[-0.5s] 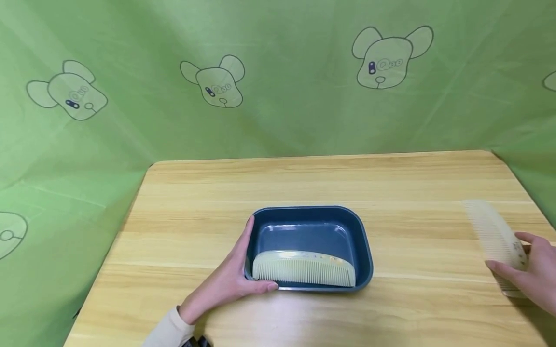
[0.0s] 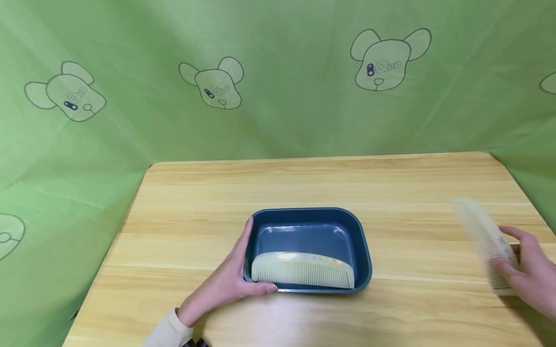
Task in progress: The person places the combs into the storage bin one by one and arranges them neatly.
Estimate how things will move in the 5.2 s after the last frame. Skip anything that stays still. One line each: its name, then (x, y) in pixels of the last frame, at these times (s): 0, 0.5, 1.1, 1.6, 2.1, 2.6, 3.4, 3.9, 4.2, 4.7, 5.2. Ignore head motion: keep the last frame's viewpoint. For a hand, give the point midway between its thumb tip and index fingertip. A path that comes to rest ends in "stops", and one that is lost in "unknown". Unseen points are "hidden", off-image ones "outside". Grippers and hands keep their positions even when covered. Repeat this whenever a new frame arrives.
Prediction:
pale translucent comb: (486, 243) (465, 236) (434, 230) (413, 228) (388, 232) (362, 239) (324, 252) (317, 259) (314, 263) (308, 271) (303, 270)
right hand: (509, 239) (481, 231) (460, 229) (442, 228) (418, 230) (394, 236) (360, 246) (349, 250) (346, 251) (340, 255) (334, 255)

